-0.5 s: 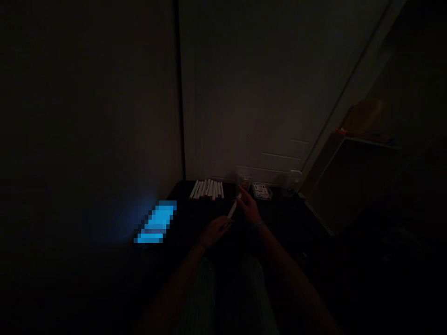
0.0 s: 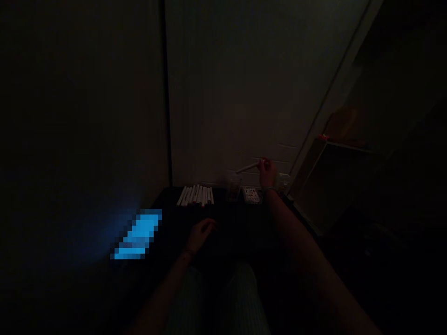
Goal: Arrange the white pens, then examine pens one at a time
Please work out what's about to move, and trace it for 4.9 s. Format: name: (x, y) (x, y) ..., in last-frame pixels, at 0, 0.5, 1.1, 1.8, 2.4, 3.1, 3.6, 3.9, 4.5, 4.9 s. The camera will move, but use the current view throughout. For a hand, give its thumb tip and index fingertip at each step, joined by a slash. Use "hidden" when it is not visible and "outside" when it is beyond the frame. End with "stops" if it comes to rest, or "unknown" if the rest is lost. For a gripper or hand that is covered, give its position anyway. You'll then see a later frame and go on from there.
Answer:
white pen: (249, 167) (238, 179) (235, 185) hidden hidden hidden hidden hidden hidden hidden
white pen: (212, 195) (212, 195) (212, 195) (212, 195) (219, 198) (213, 223) (215, 218) stops
left hand: (213, 225)/(217, 224) (211, 226)/(215, 226) (211, 227)/(215, 226) (210, 227)/(214, 227) (210, 226)/(213, 226) (202, 217)/(200, 213) (201, 217)/(201, 218) (205, 219)/(204, 219) (202, 218)/(203, 218) (202, 217)/(202, 224)
right hand: (263, 161)/(262, 159) (238, 172)/(240, 170) (237, 181)/(237, 176) (212, 206)/(211, 203) (219, 207)/(217, 204) (228, 225)/(224, 218) unknown

